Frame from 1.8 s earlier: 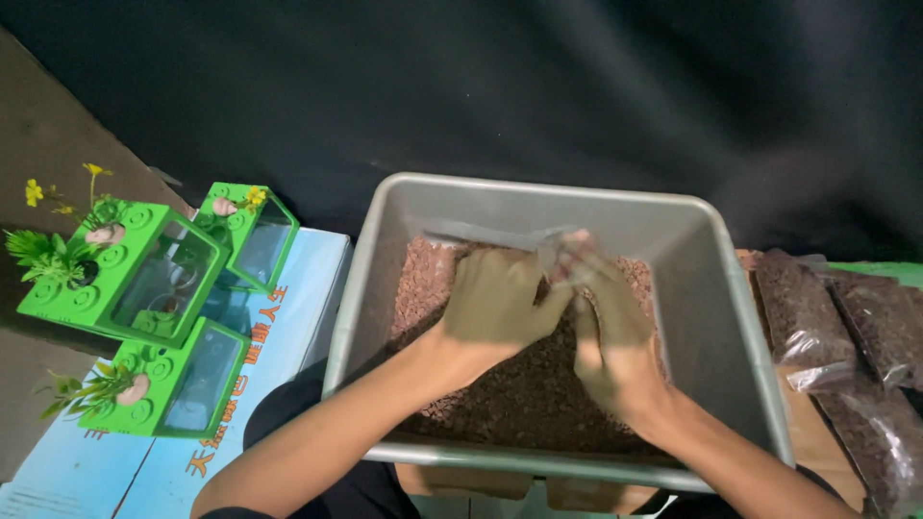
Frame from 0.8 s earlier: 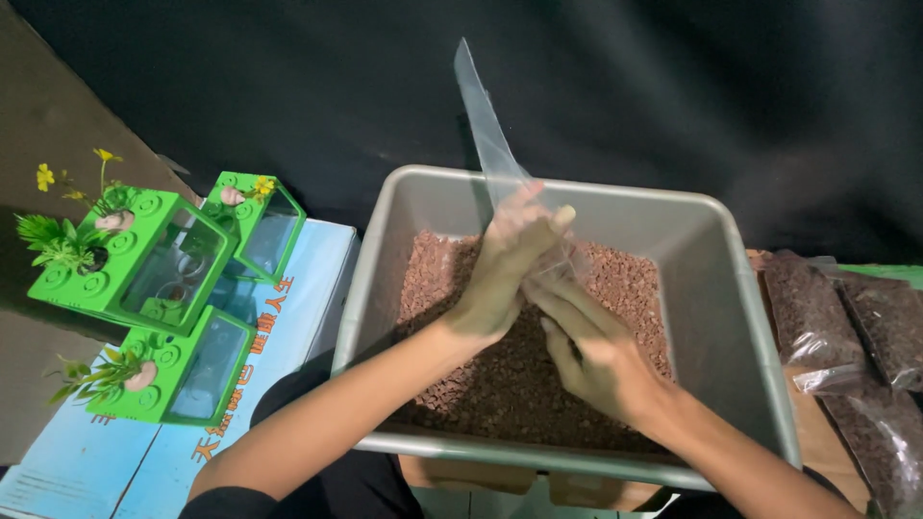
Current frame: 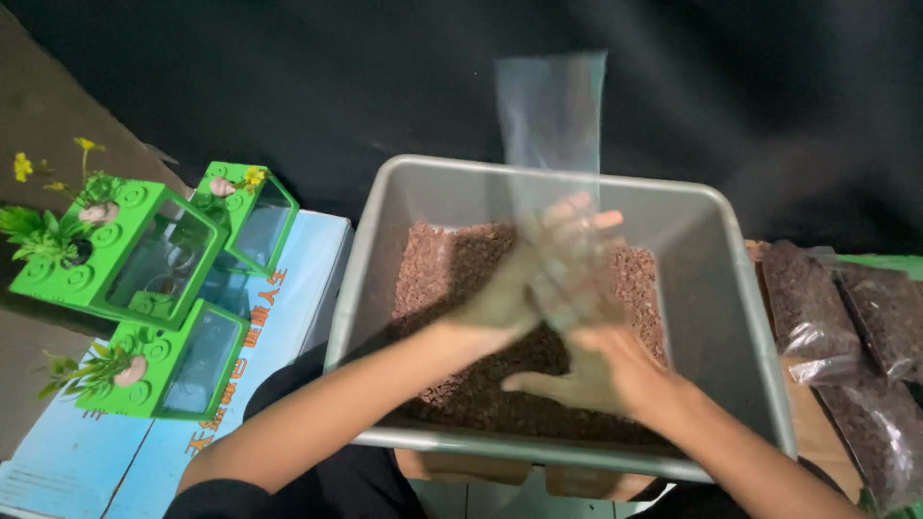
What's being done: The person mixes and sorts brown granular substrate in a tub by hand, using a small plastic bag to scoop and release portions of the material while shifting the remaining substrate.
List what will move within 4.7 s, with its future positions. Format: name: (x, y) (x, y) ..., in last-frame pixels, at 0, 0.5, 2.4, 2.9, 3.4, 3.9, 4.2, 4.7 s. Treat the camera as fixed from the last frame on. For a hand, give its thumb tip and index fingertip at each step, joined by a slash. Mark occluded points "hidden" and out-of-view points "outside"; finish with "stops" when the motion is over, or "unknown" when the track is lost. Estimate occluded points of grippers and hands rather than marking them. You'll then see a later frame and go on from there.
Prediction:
small clear plastic zip bag: (560, 180) (559, 208) (577, 262) (575, 206) (564, 266) (548, 277) (533, 244) (518, 233)
left hand: (578, 226)/(607, 203) (612, 299)/(626, 244) (625, 324)/(647, 308) (518, 144)/(493, 130) (571, 362)/(608, 193) (575, 294)/(615, 236) (550, 248)/(523, 241) (502, 238)/(502, 214)
right hand: (487, 361)/(516, 268) (496, 376)/(553, 303) (654, 341)/(577, 237) (620, 274)/(608, 287) (579, 300)/(557, 309) (604, 290)/(582, 274) (593, 248)/(578, 260) (543, 308)/(554, 273)

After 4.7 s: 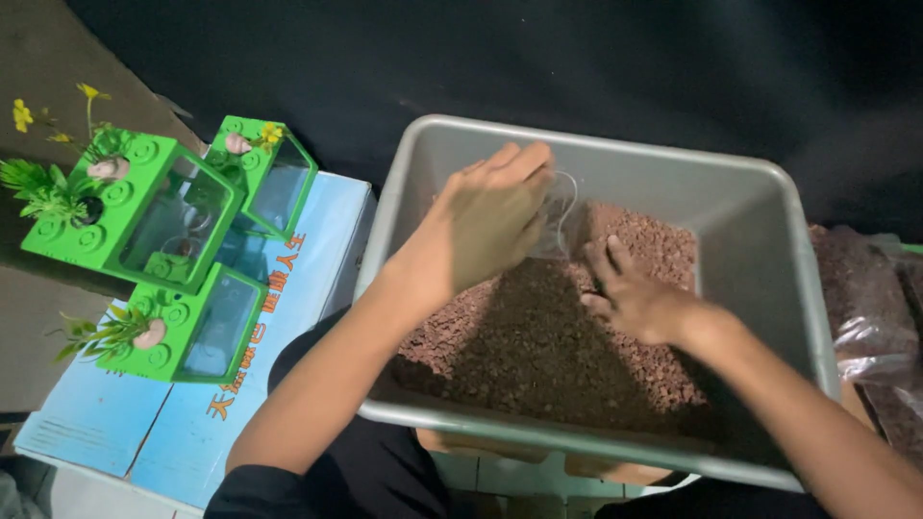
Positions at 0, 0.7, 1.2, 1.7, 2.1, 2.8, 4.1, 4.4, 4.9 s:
small clear plastic zip bag: (551, 213) (568, 256) (561, 274) (554, 258) (546, 220) (518, 166) (517, 148) (526, 156) (530, 184)
left hand: (532, 218)/(534, 192) (565, 260)/(580, 230) (573, 287)/(594, 240) (574, 282)/(577, 233) (535, 211)/(529, 215) (520, 191)/(506, 136) (499, 155)/(509, 120) (505, 178)/(523, 147) (510, 196)/(517, 185)
right hand: (571, 297)/(584, 257) (591, 330)/(579, 304) (583, 284)/(577, 256) (585, 275)/(581, 239) (563, 286)/(578, 255) (510, 237)/(505, 229) (399, 311)/(402, 287) (387, 325)/(391, 309) (520, 358)/(492, 354)

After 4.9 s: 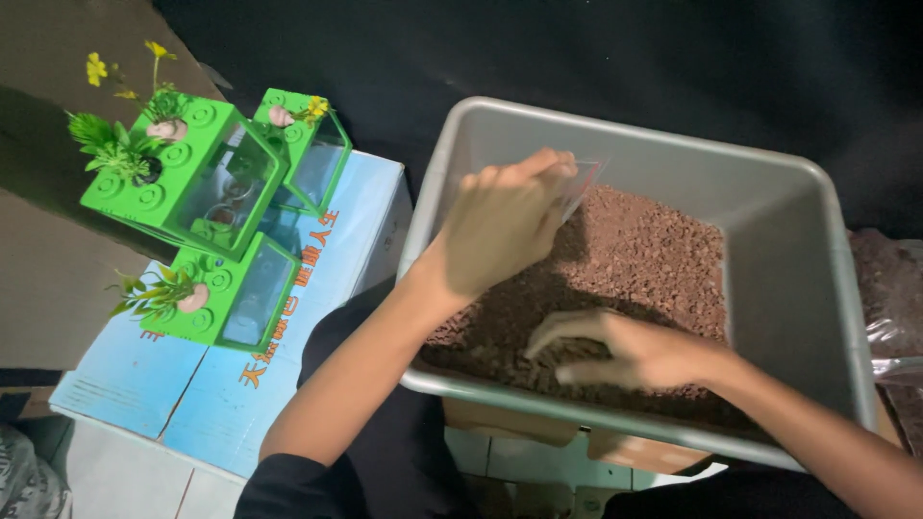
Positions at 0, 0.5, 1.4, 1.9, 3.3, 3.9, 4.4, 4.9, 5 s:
small clear plastic zip bag: (574, 187) (572, 221) (540, 225) (538, 253) (548, 229) (552, 240) (557, 247) stops
left hand: (553, 199)/(559, 187) (548, 235)/(579, 207) (537, 254)/(535, 225) (512, 257)/(539, 237) (535, 252)/(531, 259) (532, 281)/(529, 251) (548, 297)/(552, 247) (547, 304)/(561, 245) (546, 305)/(560, 246)
right hand: (555, 363)/(524, 358) (616, 362)/(604, 315) (595, 350)/(576, 304) (551, 275)/(559, 266) (547, 293)/(538, 285) (592, 303)/(593, 290) (591, 368)/(567, 334) (586, 367)/(554, 348) (588, 365)/(556, 350)

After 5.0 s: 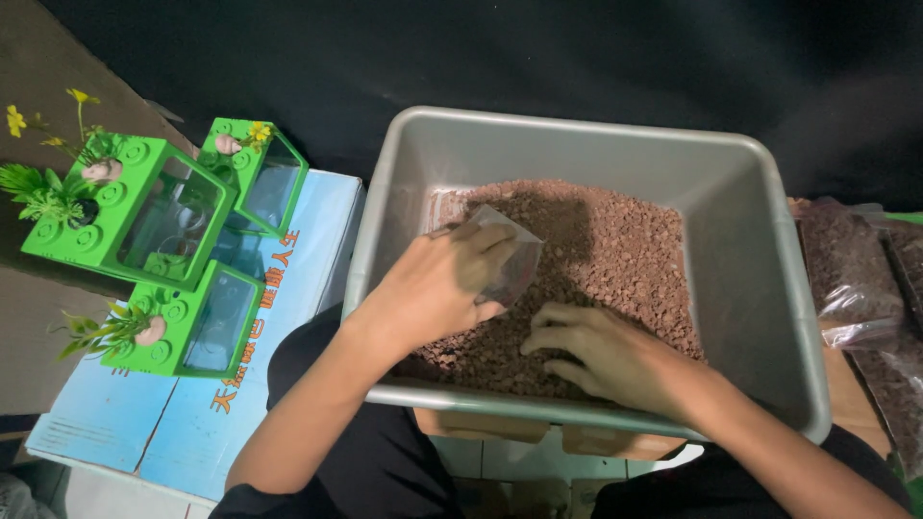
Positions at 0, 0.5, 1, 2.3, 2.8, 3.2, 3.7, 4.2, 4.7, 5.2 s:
right hand: (552, 366)/(520, 353) (553, 366)/(521, 348) (554, 364)/(523, 350) (492, 288)/(489, 259) (580, 298)/(590, 283) (586, 325)/(595, 318) (549, 362)/(544, 312) (544, 309)/(511, 287) (528, 362)/(531, 317) (544, 371)/(520, 332)

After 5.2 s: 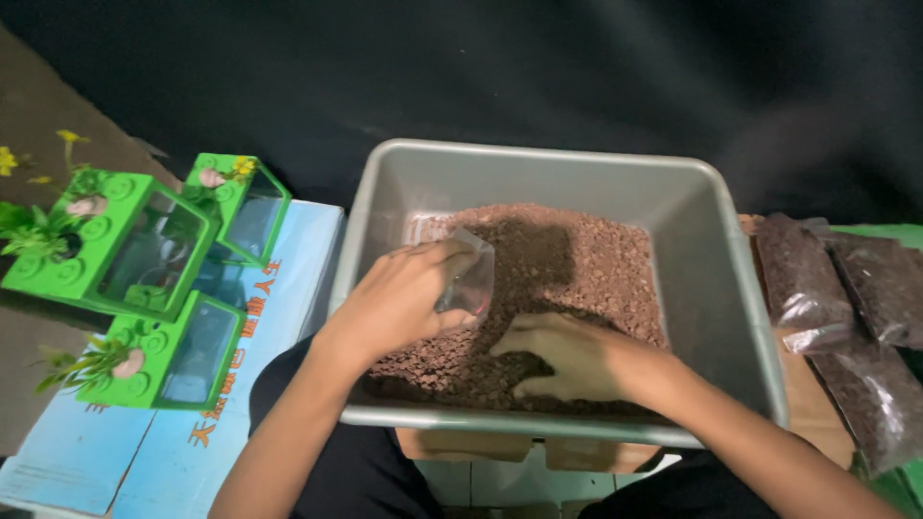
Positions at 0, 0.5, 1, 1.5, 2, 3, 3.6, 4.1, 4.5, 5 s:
right hand: (516, 391)/(493, 354) (524, 369)/(506, 365) (490, 308)/(472, 296) (498, 305)/(485, 261) (542, 366)/(543, 349) (619, 359)/(581, 343) (639, 402)/(621, 356) (618, 364)/(570, 353) (525, 363)/(507, 336) (523, 387)/(497, 375)

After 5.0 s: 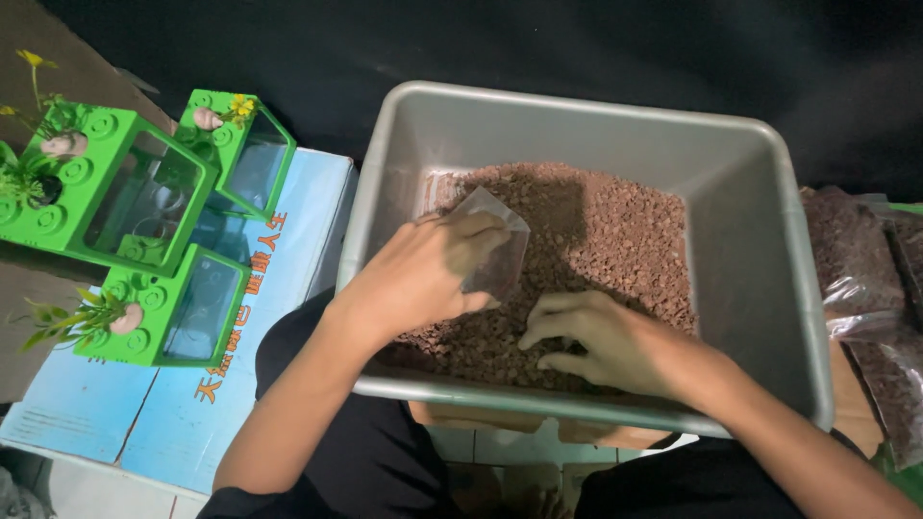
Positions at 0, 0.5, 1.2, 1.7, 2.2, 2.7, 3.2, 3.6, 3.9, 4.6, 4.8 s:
right hand: (544, 365)/(516, 350) (522, 381)/(497, 361) (520, 304)/(498, 284) (542, 281)/(528, 257) (522, 355)/(497, 349) (530, 337)/(511, 319) (547, 369)/(518, 361) (538, 339)/(517, 330) (514, 289)/(499, 273) (527, 325)/(509, 305) (500, 376)/(475, 351)

